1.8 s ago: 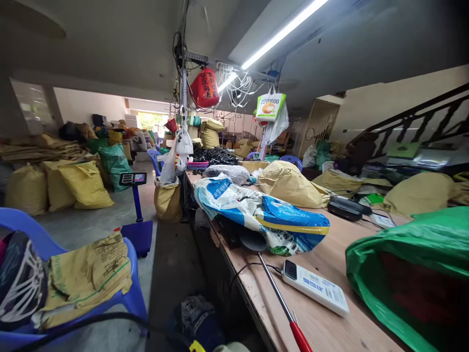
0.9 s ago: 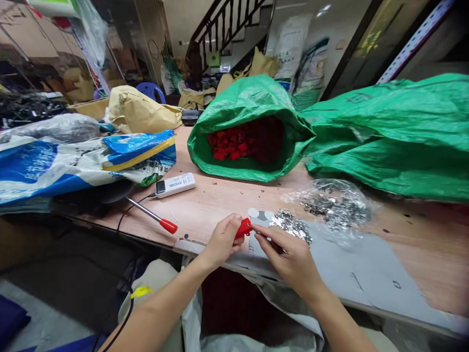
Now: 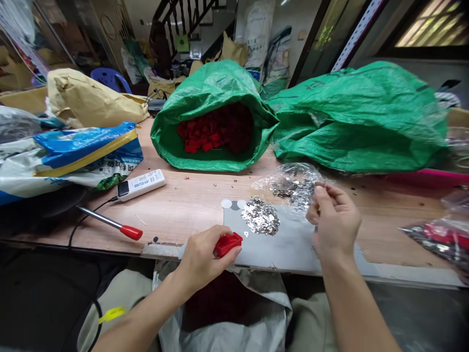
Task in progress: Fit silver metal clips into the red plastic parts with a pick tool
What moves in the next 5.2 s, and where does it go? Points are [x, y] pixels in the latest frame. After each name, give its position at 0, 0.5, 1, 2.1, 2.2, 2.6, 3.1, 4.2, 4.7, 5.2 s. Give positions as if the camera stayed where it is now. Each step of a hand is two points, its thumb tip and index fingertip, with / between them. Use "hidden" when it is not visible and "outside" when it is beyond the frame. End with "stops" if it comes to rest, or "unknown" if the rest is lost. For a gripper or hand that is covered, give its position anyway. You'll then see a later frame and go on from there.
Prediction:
red plastic part: hidden hidden hidden [217, 208] [215, 211] [238, 219] [228, 226] [228, 233] [227, 219] [230, 238]
yellow-handled metal pick tool: [317, 208] [290, 196] [294, 197] [307, 198] [297, 201] [264, 215] [253, 220] [241, 220] [250, 225] [258, 230]
left hand: [235, 246]/[230, 239] [251, 290]/[242, 268] [209, 151]/[206, 144] [227, 187]/[225, 206] [222, 192]/[221, 212] [243, 199]/[241, 210] [232, 204]/[232, 216] [227, 214]/[234, 218] [230, 236]/[229, 209] [236, 246]/[236, 234]
right hand: [316, 185]/[317, 185] [286, 197]/[283, 195] [287, 197]/[286, 198] [295, 189]/[291, 186] [282, 194]/[278, 189] [252, 210]/[249, 202] [239, 216]/[236, 198] [227, 224]/[231, 217] [228, 217]/[232, 220] [248, 230]/[250, 234]

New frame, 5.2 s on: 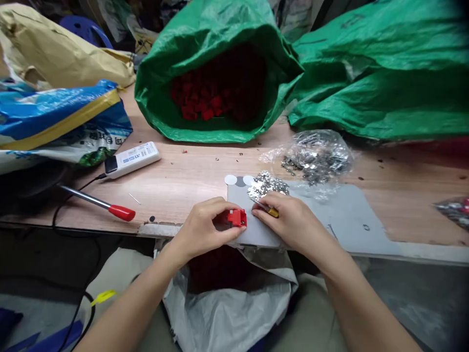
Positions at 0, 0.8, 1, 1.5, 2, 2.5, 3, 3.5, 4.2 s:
yellow-handled metal pick tool: [269, 209] [257, 212] [258, 213] [258, 223] [254, 224] [254, 224] [262, 225] [261, 225] [254, 223]
left hand: [244, 227]/[243, 214] [244, 229]/[233, 222] [244, 229]/[236, 219] [242, 228]/[243, 214] stops
right hand: [257, 209]/[259, 214] [244, 211]/[248, 220] [242, 215]/[251, 223] [260, 225]/[259, 226] [257, 225]/[259, 232] [259, 225]/[261, 231] [261, 225]/[260, 230] [258, 224]/[261, 231] [257, 227]/[259, 231]

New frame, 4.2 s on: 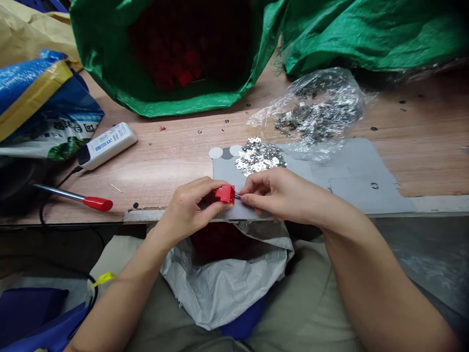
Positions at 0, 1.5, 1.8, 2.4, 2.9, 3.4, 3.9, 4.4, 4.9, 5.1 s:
red plastic part: [225, 194] [199, 175] [200, 175] [198, 165] hidden hidden hidden hidden hidden hidden
red plastic part: hidden hidden hidden hidden hidden hidden [162, 164] [196, 178] [195, 166] [201, 173]
yellow-handled metal pick tool: [240, 197] [234, 185] [230, 180] [229, 164] [219, 173] [206, 184] [191, 198] [297, 120] [307, 114] [239, 156]
left hand: [228, 203]/[231, 190] [192, 168]/[201, 186] [196, 171]/[203, 179] [191, 160]/[202, 178] [221, 246]/[227, 239] [173, 234]/[225, 200] [183, 180]/[177, 137] [206, 180]/[204, 170] [201, 177]/[204, 152] [208, 183]/[206, 163]
right hand: [244, 200]/[246, 204] [220, 186]/[200, 164] [218, 181]/[194, 163] [212, 165]/[207, 154] [229, 132]/[234, 122] [214, 77]/[213, 75] [149, 174]/[161, 176] [295, 123]/[291, 129] [275, 113]/[283, 121] [213, 158]/[227, 154]

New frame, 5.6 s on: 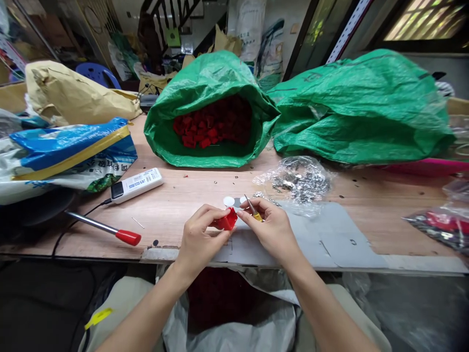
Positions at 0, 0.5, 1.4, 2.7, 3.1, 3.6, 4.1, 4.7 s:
red plastic part: [226, 220] [228, 218] [229, 235] stops
yellow-handled metal pick tool: [254, 211] [252, 225] [246, 223] [250, 227] [247, 231] [248, 230] [248, 234] [244, 240]
left hand: [230, 226]/[233, 214] [229, 224]/[229, 210] [231, 242]/[234, 226] [233, 244]/[231, 231] [233, 245]/[228, 233] [231, 247]/[231, 235] [232, 246]/[231, 233] [231, 247]/[233, 231]
right hand: [237, 211]/[240, 209] [239, 208]/[237, 217] [240, 232]/[237, 237] [240, 228]/[245, 240] [238, 228]/[245, 242] [241, 232]/[250, 243] [238, 232]/[247, 245] [249, 240]/[245, 244]

